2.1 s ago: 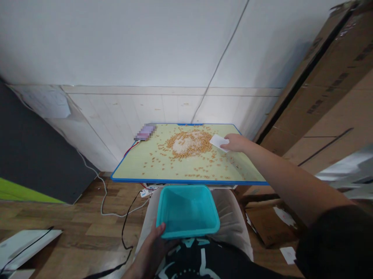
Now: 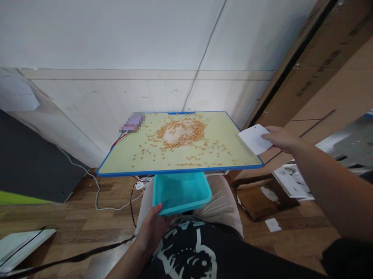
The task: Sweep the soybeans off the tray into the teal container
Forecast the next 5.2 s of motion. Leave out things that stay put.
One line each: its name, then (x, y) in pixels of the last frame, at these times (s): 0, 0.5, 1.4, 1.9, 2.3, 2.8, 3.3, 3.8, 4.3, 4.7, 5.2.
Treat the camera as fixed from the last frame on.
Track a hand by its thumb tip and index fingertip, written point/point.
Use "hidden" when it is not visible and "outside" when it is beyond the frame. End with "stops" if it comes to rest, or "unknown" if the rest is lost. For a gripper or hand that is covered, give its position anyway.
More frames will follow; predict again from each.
teal plastic container: (181, 192) (195, 191) (200, 190) (201, 190) (205, 190) (207, 190) stops
white paper card: (256, 139) (261, 147) (244, 150) (239, 151) (234, 152) (230, 155) (234, 144) (222, 142) (214, 149) (213, 152) (213, 155)
left hand: (163, 201)/(164, 191) (179, 199)/(179, 189) (183, 196)/(183, 188) (184, 196)/(184, 188) (189, 195)/(187, 187) (190, 195)/(190, 187) stops
right hand: (260, 138)/(254, 136) (265, 144)/(259, 141) (247, 150)/(242, 146) (242, 151)/(238, 148) (238, 152)/(232, 146) (233, 154)/(229, 148) (237, 143)/(232, 138) (227, 141)/(222, 139) (222, 150)/(218, 149) (221, 152)/(215, 150) (221, 157)/(215, 153)

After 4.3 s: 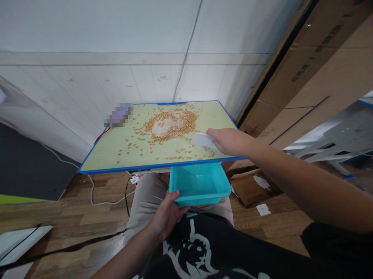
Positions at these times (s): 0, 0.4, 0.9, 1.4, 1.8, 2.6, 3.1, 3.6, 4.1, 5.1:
teal plastic container: (199, 183) (200, 183) (200, 183) (200, 183) (200, 184) (199, 184) (190, 185) (186, 185) stops
white paper card: (204, 141) (203, 144) (202, 147) (202, 150) (201, 154) (204, 159) (203, 136) (178, 149) (176, 151) (180, 158)
left hand: (179, 189)/(180, 181) (179, 189)/(182, 182) (179, 189)/(182, 182) (179, 189)/(182, 182) (179, 188)/(182, 181) (179, 188)/(181, 180) (170, 192)/(171, 183) (165, 192)/(168, 183) stops
right hand: (213, 141)/(209, 140) (211, 144)/(206, 142) (211, 149)/(206, 145) (210, 151)/(207, 149) (212, 154)/(208, 152) (215, 158)/(213, 159) (215, 136)/(213, 139) (187, 149)/(182, 148) (185, 151)/(179, 149) (190, 156)/(186, 156)

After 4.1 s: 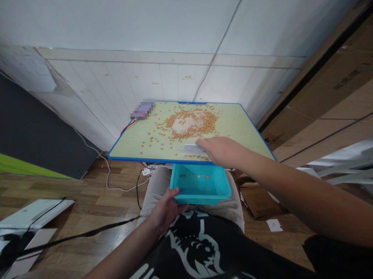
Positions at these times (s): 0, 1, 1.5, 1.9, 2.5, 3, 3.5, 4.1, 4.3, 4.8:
teal plastic container: (200, 184) (200, 183) (199, 182) (186, 180) (179, 179) (175, 180) (170, 181) (169, 181) (170, 181) (172, 181)
white paper card: (195, 150) (199, 156) (203, 154) (195, 144) (137, 132) (139, 148) (147, 146) (157, 146) (160, 146) (165, 146)
left hand: (181, 186)/(183, 180) (181, 186)/(184, 180) (180, 186)/(183, 179) (168, 184)/(172, 178) (157, 185)/(163, 178) (153, 186)/(158, 177) (145, 185)/(156, 181) (145, 184)/(155, 181) (146, 185)/(157, 181) (149, 183)/(159, 181)
right hand: (204, 151)/(198, 148) (209, 156)/(204, 156) (214, 153)/(210, 152) (207, 144)/(202, 143) (142, 125)/(138, 131) (146, 135)/(142, 142) (156, 134)/(150, 141) (166, 134)/(159, 141) (167, 135)/(161, 141) (173, 135)/(167, 141)

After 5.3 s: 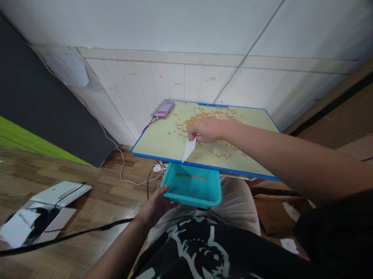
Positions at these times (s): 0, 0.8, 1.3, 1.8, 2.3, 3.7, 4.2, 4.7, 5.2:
teal plastic container: (192, 184) (196, 186) (198, 186) (201, 185) (201, 186) (190, 182) (191, 182) (192, 182) (194, 183)
white paper card: (189, 148) (196, 148) (200, 149) (190, 137) (199, 127) (187, 143) (183, 152) (186, 154) (201, 134)
left hand: (170, 184)/(178, 181) (175, 184)/(182, 180) (177, 183)/(183, 179) (182, 183)/(187, 178) (182, 183)/(188, 178) (170, 181)/(177, 177) (171, 181)/(177, 177) stops
right hand: (199, 138)/(191, 143) (205, 139)/(197, 144) (209, 139)/(203, 145) (202, 132)/(198, 134) (208, 126)/(204, 125) (196, 141)/(192, 143) (192, 149)/(186, 151) (195, 150)/(190, 153) (207, 132)/(201, 130)

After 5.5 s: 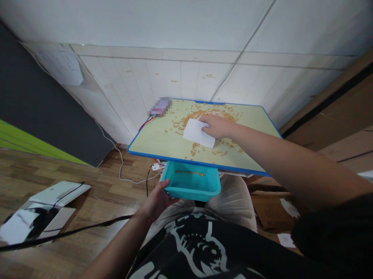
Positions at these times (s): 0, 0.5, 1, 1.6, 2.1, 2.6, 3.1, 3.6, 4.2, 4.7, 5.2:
teal plastic container: (192, 181) (192, 180) (192, 180) (192, 180) (191, 180) (191, 180) (192, 180) (189, 181) (170, 177) stops
white paper card: (199, 133) (197, 136) (196, 139) (195, 146) (195, 148) (195, 148) (196, 152) (196, 137) (180, 141) (174, 145) (175, 146)
left hand: (171, 178)/(176, 174) (172, 178)/(177, 174) (172, 178)/(177, 174) (171, 178)/(178, 174) (171, 178)/(178, 174) (171, 177)/(178, 174) (171, 177)/(178, 174) (168, 178)/(175, 175) (149, 178)/(157, 174) stops
right hand: (203, 129)/(197, 126) (203, 132)/(197, 132) (201, 135)/(195, 135) (200, 142)/(194, 142) (199, 143)/(194, 144) (200, 144)/(194, 145) (202, 147)/(196, 147) (202, 134)/(195, 133) (185, 137)/(180, 138) (179, 141)/(174, 143) (180, 142)/(175, 144)

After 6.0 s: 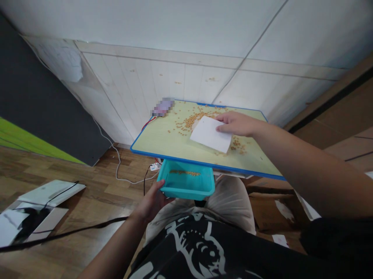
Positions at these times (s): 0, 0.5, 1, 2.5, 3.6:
teal plastic container: (186, 179) (202, 184) (209, 184) stops
white paper card: (212, 135) (278, 130) hidden (250, 148) (238, 150)
left hand: (166, 178)/(173, 174) (182, 181)/(188, 177) (191, 178)/(194, 176) (194, 179)/(197, 177) (192, 179)/(197, 177)
right hand: (215, 133)/(210, 131) (285, 128)/(274, 126) unknown

